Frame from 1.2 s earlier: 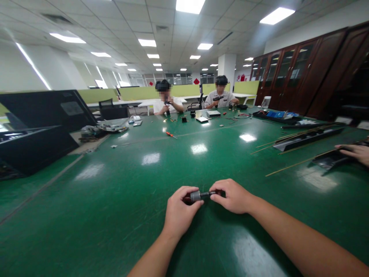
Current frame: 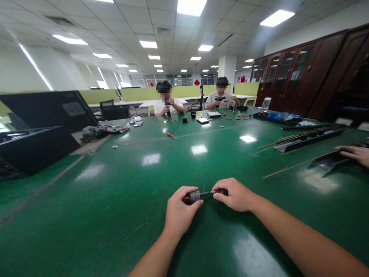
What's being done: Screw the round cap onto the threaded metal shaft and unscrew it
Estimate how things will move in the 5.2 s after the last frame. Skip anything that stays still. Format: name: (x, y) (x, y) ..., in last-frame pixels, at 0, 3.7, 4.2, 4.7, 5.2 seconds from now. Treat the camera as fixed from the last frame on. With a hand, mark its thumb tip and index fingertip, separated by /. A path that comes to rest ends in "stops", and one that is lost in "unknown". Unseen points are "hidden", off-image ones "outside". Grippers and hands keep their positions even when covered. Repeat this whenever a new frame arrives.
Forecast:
metal cylinder with threaded shaft and cap: hidden hidden hidden (164, 227) (203, 196)

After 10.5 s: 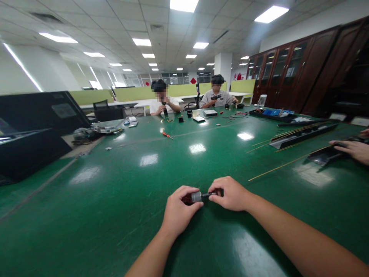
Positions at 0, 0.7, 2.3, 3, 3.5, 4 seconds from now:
metal cylinder with threaded shaft and cap: (197, 197) (196, 196) (194, 195) (152, 207) hidden hidden
left hand: (201, 203)/(200, 192) (201, 202)/(200, 192) (200, 199)/(197, 191) (162, 214)/(156, 203) unknown
right hand: (210, 198)/(210, 197) (211, 197)/(210, 197) (214, 193)/(212, 192) (213, 189)/(212, 187) (211, 191)/(210, 189) (216, 195)/(210, 188)

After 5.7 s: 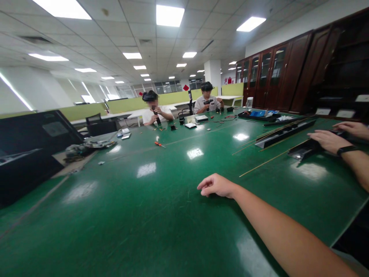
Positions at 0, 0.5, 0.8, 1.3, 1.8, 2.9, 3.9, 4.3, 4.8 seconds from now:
right hand: (201, 196)/(197, 190) (201, 197)/(197, 191) (201, 199)/(197, 192) (201, 203)/(194, 191) (198, 207)/(192, 194) (193, 200)/(192, 202) stops

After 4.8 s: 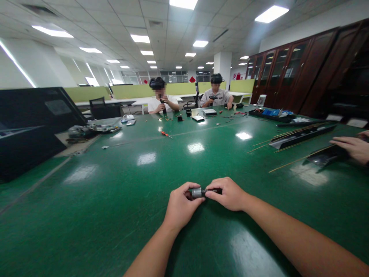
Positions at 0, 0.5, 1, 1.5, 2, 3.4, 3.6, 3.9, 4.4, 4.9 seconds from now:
right hand: (206, 194)/(205, 197) (207, 194)/(205, 196) (207, 194)/(206, 196) (208, 194)/(206, 195) (208, 193)/(207, 194) (210, 192)/(208, 191) stops

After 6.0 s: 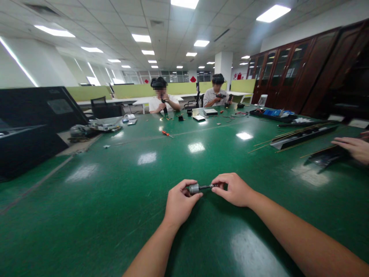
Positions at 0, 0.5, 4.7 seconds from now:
right hand: (213, 190)/(211, 188) (214, 189)/(211, 188) (214, 227)/(200, 213)

